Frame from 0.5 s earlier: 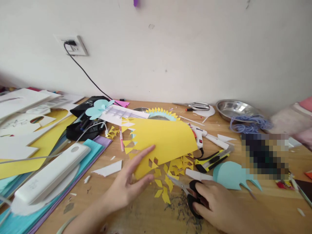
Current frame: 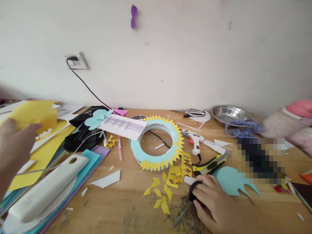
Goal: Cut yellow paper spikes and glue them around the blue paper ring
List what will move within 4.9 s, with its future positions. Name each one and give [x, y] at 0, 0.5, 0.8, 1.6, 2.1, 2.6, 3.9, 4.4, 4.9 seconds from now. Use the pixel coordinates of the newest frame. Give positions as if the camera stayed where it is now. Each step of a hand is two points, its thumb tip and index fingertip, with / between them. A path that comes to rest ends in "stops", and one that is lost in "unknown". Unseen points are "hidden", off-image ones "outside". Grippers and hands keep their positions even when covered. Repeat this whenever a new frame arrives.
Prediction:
yellow paper sheet with cut edge: [91, 140] [48, 132] [30, 146] stops
white hot glue gun: [195, 140] [195, 140] [196, 140] [184, 122] [169, 139] [170, 140] [194, 134] [195, 137] [195, 137]
blue paper ring with yellow spikes and white guitar neck: [140, 131] [140, 131] [140, 131] [126, 135] [125, 136] [125, 135] [128, 138] stops
right hand: [195, 199]/[192, 205] [202, 169]/[201, 176] [194, 141]/[203, 152] [179, 136]/[187, 126] [180, 142]/[177, 140] [183, 143]/[176, 139] [193, 136]/[198, 143] [196, 139]/[203, 151] [161, 177]/[157, 178]

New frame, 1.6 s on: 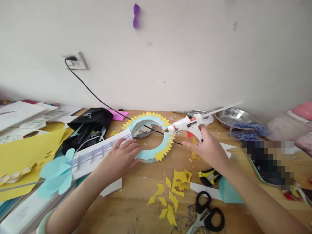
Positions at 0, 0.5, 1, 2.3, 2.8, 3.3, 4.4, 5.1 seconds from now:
white hot glue gun: [189, 125] [173, 144] [174, 144] [199, 137] [200, 141] stops
small yellow paper spike: hidden hidden hidden hidden hidden [163, 183] [165, 156] [155, 157]
left hand: [139, 156]/[142, 151] [143, 157]/[144, 150] [143, 158]/[143, 150] [153, 187]/[153, 185] [155, 183]/[157, 187] [157, 178]/[160, 185] [145, 158]/[149, 152] [144, 159]/[149, 154]
right hand: [185, 140]/[192, 130] [187, 147]/[183, 144] [189, 148]/[182, 143] [197, 139]/[203, 147] [202, 143]/[210, 156] [168, 186]/[163, 188] [168, 158]/[166, 160] [159, 160]/[159, 165]

